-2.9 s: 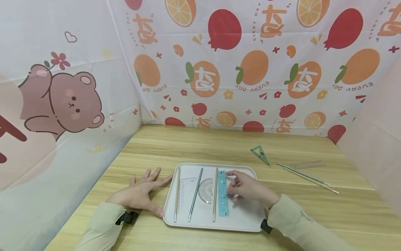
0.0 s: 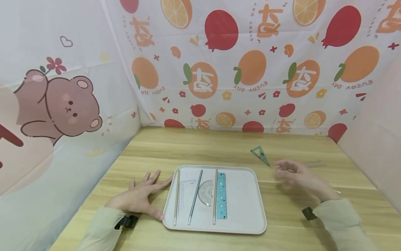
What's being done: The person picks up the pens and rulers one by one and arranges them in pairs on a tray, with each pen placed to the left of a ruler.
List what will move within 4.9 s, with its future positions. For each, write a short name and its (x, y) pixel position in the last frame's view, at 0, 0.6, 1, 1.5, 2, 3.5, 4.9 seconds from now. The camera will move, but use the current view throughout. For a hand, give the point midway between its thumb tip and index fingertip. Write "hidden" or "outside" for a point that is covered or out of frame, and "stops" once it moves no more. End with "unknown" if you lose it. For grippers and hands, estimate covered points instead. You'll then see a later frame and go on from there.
gold pencil: (311, 180) (311, 180) (311, 180) (311, 180) (310, 181) (308, 183) (296, 187)
right hand: (266, 170) (279, 169) (288, 171) (296, 171) (298, 173) (289, 176) (279, 179)

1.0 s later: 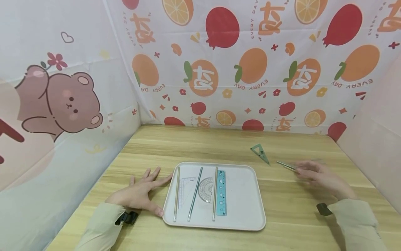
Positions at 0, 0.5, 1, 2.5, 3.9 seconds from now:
gold pencil: (308, 178) (308, 178) (309, 179) (307, 181) (296, 185)
right hand: (287, 169) (295, 169) (297, 172) (289, 174) (279, 177)

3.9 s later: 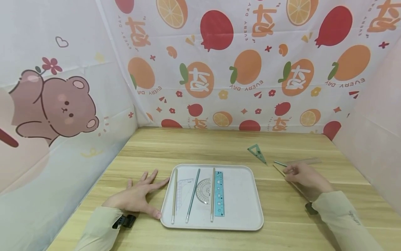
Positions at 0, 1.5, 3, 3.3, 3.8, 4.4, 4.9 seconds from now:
gold pencil: (292, 183) (277, 178) (262, 178) (258, 180) (253, 183) (246, 187) (239, 190)
right hand: (276, 177) (261, 165) (247, 163) (244, 165) (238, 168) (230, 172) (223, 175)

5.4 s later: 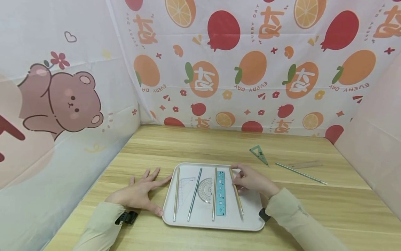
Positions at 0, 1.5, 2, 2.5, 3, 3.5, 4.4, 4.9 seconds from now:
gold pencil: (236, 191) (229, 195) stops
right hand: (220, 176) (215, 180) (214, 181) (214, 180) (217, 177) (220, 168) (234, 152) (241, 147)

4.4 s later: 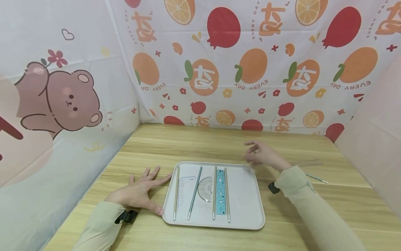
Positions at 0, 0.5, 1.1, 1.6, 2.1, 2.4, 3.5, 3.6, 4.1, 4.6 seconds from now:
right hand: (234, 151) (242, 146) (247, 145) (245, 145) stops

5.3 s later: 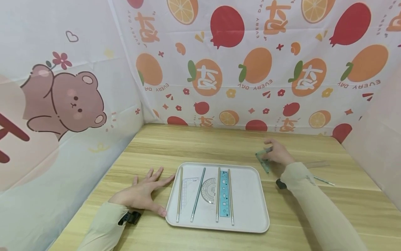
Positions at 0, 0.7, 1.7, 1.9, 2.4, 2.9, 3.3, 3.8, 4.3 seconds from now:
translucent teal triangle ruler: (263, 158) (265, 159) (266, 163) (266, 164) (267, 165) (265, 163) (263, 162) (260, 162) (256, 165)
right hand: (253, 150) (258, 152) (260, 156) (261, 157) (261, 158) (260, 156) (258, 155) (255, 154) (251, 156)

